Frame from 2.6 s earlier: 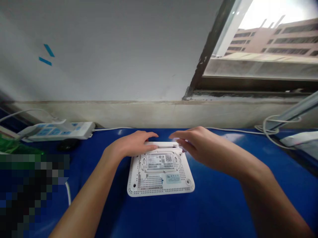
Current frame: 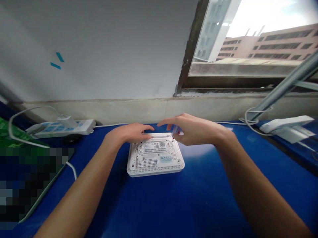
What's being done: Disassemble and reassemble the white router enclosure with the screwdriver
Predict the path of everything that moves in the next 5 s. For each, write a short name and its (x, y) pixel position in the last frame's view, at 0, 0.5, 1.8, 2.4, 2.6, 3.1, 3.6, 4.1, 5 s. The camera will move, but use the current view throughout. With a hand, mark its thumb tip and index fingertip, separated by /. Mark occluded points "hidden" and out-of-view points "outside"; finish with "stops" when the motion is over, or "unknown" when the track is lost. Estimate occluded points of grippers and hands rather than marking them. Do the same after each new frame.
left hand: (152, 138)/(154, 130) (151, 147)/(155, 129) (149, 158)/(156, 133) (149, 159)/(156, 134) (149, 159)/(156, 133) (149, 160)/(157, 134) (147, 161)/(160, 134) (148, 160)/(157, 136) (165, 150)/(166, 143)
right hand: (172, 135)/(161, 131) (171, 130)/(157, 126) (168, 134)/(161, 130) (171, 132)/(160, 128) (171, 137)/(160, 132) (170, 135)/(157, 128) (170, 134)/(155, 125) (176, 132)/(163, 120) (171, 137)/(164, 128)

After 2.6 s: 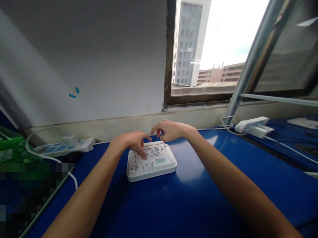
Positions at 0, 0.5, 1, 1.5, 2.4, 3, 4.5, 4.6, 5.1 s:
purple-handled screwdriver: (162, 136) (163, 135) (163, 136) (167, 135) (165, 138) (166, 136) (168, 132) (169, 131) (190, 129)
small black screw: hidden hidden hidden hidden hidden hidden (164, 146) (164, 145) (175, 141)
left hand: (146, 161)/(151, 141) (146, 162)/(152, 142) (145, 163)/(154, 142) (146, 162)/(152, 143) (159, 152)/(160, 148) (157, 152)/(159, 148) (158, 152)/(160, 147) (157, 152)/(159, 147) (178, 151)/(177, 142)
right hand: (163, 139)/(153, 138) (162, 139)/(151, 135) (161, 138)/(149, 133) (166, 136)/(155, 127) (163, 140)/(156, 133) (165, 140)/(158, 132) (168, 136)/(160, 127) (168, 135)/(161, 126) (187, 132)/(187, 119)

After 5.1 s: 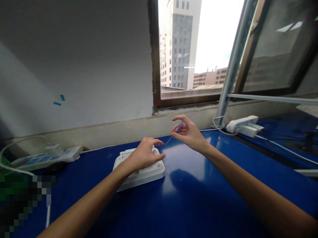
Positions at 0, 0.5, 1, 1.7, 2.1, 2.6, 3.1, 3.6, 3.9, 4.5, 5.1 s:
purple-handled screwdriver: (175, 131) (183, 133) (187, 132) (192, 131) (180, 136) (164, 143) (156, 152) (158, 156) (156, 156) (160, 158) (160, 157)
small black screw: (165, 145) (170, 148) hidden hidden (169, 158) (169, 158) hidden hidden hidden hidden hidden
left hand: (165, 155)/(165, 146) (177, 154)/(176, 148) (171, 156)/(172, 157) (169, 155)/(173, 156) (161, 161)/(162, 143) (137, 184)/(150, 149) (151, 182)/(153, 154) (151, 181)/(153, 155) (152, 180)/(153, 153) (156, 187)/(150, 161) (149, 190)/(147, 161)
right hand: (172, 134)/(172, 121) (179, 138)/(175, 125) (186, 137)/(179, 124) (188, 134)/(182, 121) (177, 141)/(173, 125) (161, 151)/(158, 132) (153, 161)/(150, 143) (149, 151)/(153, 152) (151, 154)/(142, 143) (153, 158)/(141, 147) (156, 161)/(144, 147)

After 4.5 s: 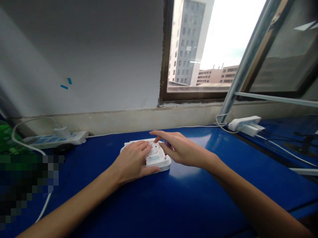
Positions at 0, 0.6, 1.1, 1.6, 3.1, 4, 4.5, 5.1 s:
left hand: (160, 172)/(154, 150) (153, 174)/(152, 149) stops
right hand: (161, 145)/(150, 135) (163, 148)/(152, 135) (161, 148)/(156, 140) (162, 147)/(158, 141) (162, 144)/(155, 139) (163, 149)/(153, 136) (164, 147)/(154, 140) (162, 148)/(155, 139)

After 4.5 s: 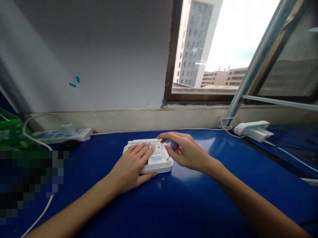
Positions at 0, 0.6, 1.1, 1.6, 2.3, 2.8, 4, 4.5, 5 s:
purple-handled screwdriver: (172, 147) (172, 147) (171, 146) (172, 146) (175, 145) (179, 139) (197, 131) (192, 132) (174, 133)
small black screw: hidden hidden hidden (168, 159) (168, 159) (167, 156) hidden (174, 151) (174, 151)
left hand: (155, 174)/(155, 148) (155, 174)/(155, 149) (155, 174)/(156, 149) (155, 174)/(156, 149) (155, 174)/(156, 149) (159, 169)/(157, 149) (171, 146)/(175, 149) (165, 145)/(166, 142) (131, 163)/(140, 150)
right hand: (167, 148)/(158, 141) (166, 149)/(159, 139) (168, 151)/(157, 138) (166, 149)/(157, 135) (170, 152)/(161, 130) (174, 143)/(170, 120) (193, 133)/(188, 116) (186, 136)/(185, 115) (167, 139)/(168, 113)

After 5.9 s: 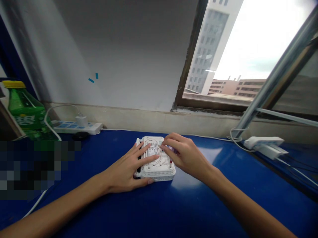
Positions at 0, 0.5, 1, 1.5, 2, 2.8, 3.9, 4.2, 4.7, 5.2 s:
right hand: (162, 148)/(161, 149) (161, 147)/(157, 142) (171, 153)/(155, 136) (168, 153)/(156, 140) (170, 156)/(159, 140) (169, 152)/(164, 147) (172, 157)/(164, 146) (167, 153)/(162, 145) (164, 153)/(166, 143) (166, 154)/(172, 151)

